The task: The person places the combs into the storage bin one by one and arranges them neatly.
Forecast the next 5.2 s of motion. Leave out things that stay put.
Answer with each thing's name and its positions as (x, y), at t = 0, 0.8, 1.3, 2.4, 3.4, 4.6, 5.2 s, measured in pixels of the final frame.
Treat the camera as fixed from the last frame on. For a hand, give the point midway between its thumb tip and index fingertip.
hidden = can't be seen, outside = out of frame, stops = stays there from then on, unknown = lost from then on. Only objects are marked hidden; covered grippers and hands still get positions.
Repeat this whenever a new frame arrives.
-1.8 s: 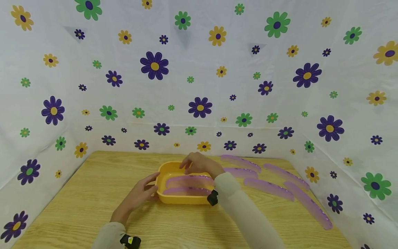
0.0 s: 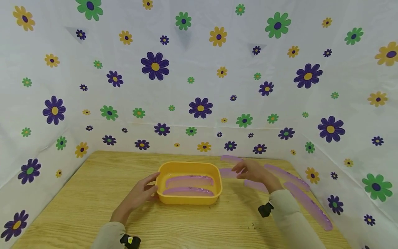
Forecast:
right hand: (234, 172) (248, 177) (258, 179) (266, 182) (264, 184) (263, 180) (262, 176)

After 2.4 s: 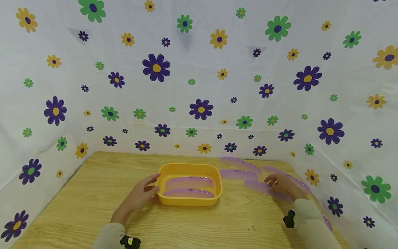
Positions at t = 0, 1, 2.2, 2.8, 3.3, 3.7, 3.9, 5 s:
translucent purple comb: (269, 189) (268, 188) (266, 187) (265, 182) (260, 178) (256, 175) (253, 173) (245, 168)
right hand: (266, 183) (264, 185) (263, 182) (261, 177) (257, 172) (251, 169) (248, 168) (241, 163)

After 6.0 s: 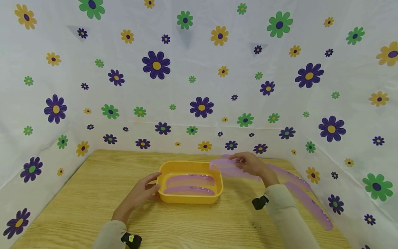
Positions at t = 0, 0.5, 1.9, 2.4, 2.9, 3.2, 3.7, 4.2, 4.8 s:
translucent purple comb: (236, 166) (230, 167) (212, 169) (208, 170) (202, 172) (200, 172) (195, 175) (193, 177) (190, 182)
right hand: (232, 161) (226, 162) (209, 163) (204, 164) (200, 166) (198, 167) (194, 168) (193, 171) (192, 176)

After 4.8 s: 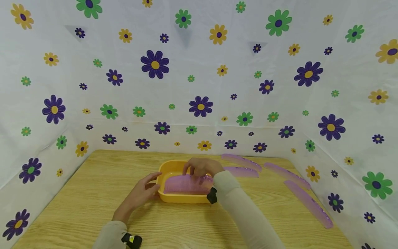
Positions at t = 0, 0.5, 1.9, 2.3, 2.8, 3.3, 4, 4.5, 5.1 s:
translucent purple comb: (190, 181) (189, 182) (188, 186) stops
right hand: (192, 175) (190, 178) (189, 182) (190, 183) (191, 179) (195, 176) (204, 172) (212, 169) (220, 167)

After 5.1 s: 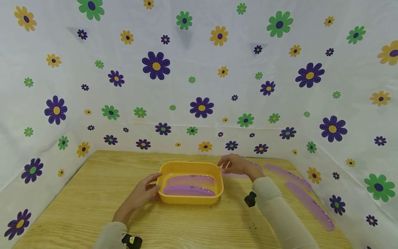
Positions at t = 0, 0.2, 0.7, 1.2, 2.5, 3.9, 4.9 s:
translucent purple comb: (236, 175) (236, 175) (236, 175) (236, 175) (238, 173) (243, 175) (244, 174)
right hand: (221, 168) (223, 168) (229, 169) (231, 169) (237, 171) (241, 172) (244, 168)

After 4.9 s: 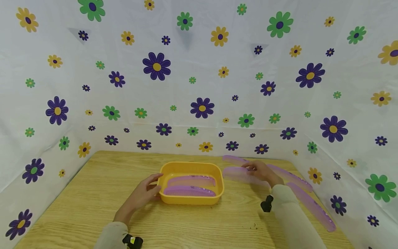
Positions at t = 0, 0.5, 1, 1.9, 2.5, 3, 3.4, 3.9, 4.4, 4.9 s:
translucent purple comb: (244, 173) (244, 171) (244, 169) (241, 164) (239, 162) (234, 162) (230, 164) (223, 165) (217, 166) (211, 167)
right hand: (244, 168) (245, 166) (244, 163) (243, 160) (241, 157) (236, 158) (232, 159) (226, 160) (220, 161) (214, 162)

